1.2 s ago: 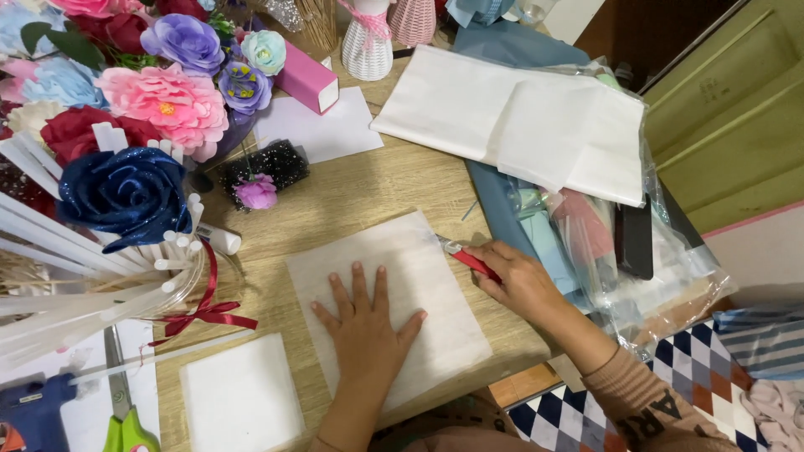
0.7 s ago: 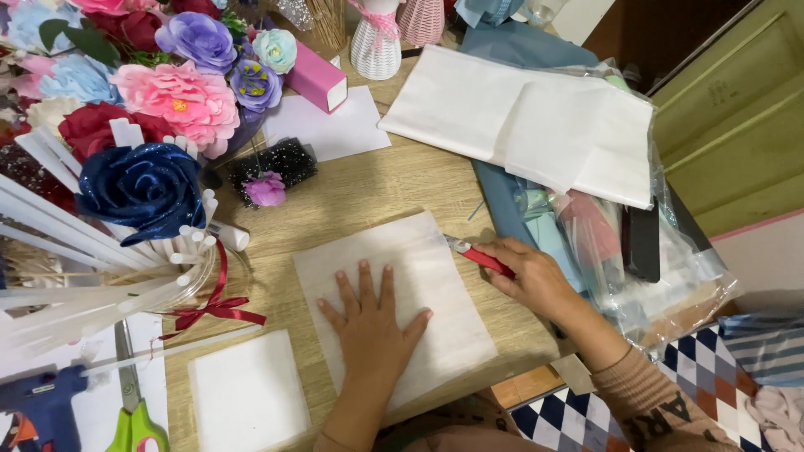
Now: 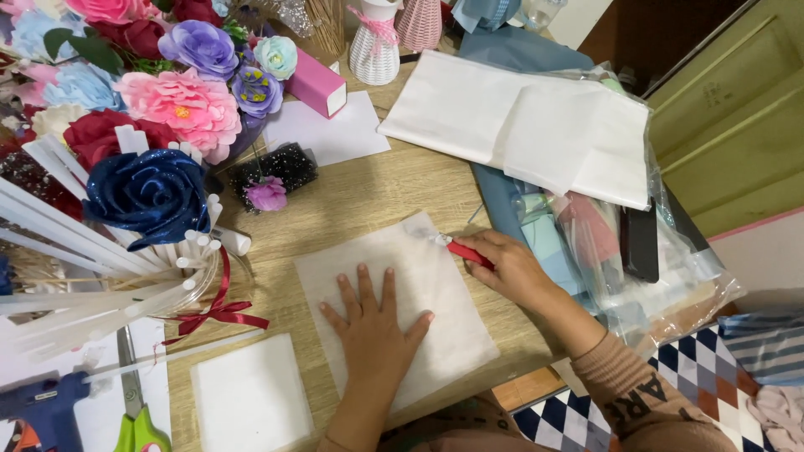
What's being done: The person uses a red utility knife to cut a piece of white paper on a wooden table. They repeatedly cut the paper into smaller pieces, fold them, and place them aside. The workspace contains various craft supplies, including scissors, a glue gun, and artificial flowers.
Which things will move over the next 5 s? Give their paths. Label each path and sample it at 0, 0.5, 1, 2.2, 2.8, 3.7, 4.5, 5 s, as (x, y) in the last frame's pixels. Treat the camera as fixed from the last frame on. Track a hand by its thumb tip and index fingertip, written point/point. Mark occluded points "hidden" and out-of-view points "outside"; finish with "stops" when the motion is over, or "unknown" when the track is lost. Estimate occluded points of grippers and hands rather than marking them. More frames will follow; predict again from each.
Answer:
red utility knife: (465, 251) (478, 246) (459, 236) (479, 218) stops
translucent white paper sheet: (397, 310) (397, 310) (397, 310) (397, 310) (397, 310) (407, 322) (377, 189) (362, 195)
left hand: (430, 316)/(388, 270) (430, 316)/(388, 270) (429, 316)/(387, 270) (428, 316)/(387, 276) (404, 357)/(392, 330) (367, 237)/(363, 230) (404, 156)/(404, 125) (416, 436)/(406, 369)
right hand: (471, 264)/(457, 238) (485, 260)/(471, 235) (466, 249)/(453, 225) (443, 376)/(428, 323) (463, 411)/(445, 352) (504, 377)/(489, 363) (497, 362)/(474, 344) (498, 371)/(480, 357)

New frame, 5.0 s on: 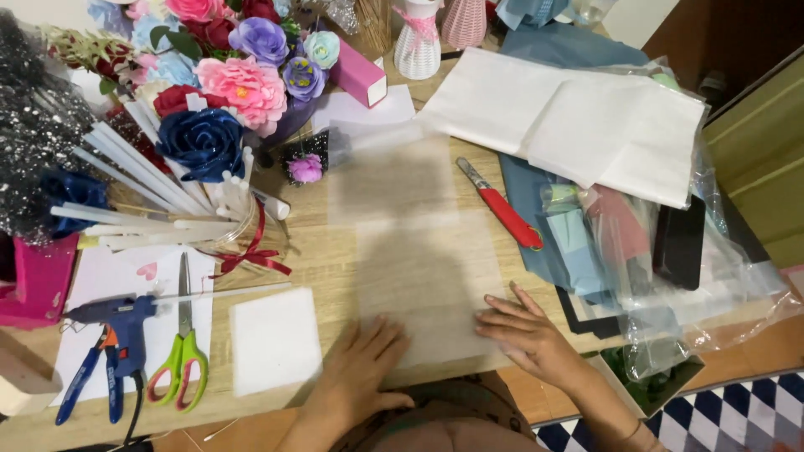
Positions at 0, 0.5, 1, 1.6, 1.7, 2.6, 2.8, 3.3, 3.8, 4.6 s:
translucent white paper sheet: (427, 291) (422, 319) (428, 301) (431, 297) (431, 297) (412, 289) stops
left hand: (410, 398)/(408, 337) (399, 392)/(401, 374) (376, 327)/(354, 291) (399, 299)/(382, 294) (392, 301)/(381, 300) (398, 344)/(386, 324) (377, 335)/(376, 321) (402, 312)/(391, 286) stops
right hand: (493, 347)/(477, 331) (518, 335)/(502, 309) (465, 267)/(468, 225) (470, 318)/(490, 277) (468, 325)/(488, 279) (428, 272)/(431, 218) (427, 275)/(426, 233) (431, 300)/(423, 283) stops

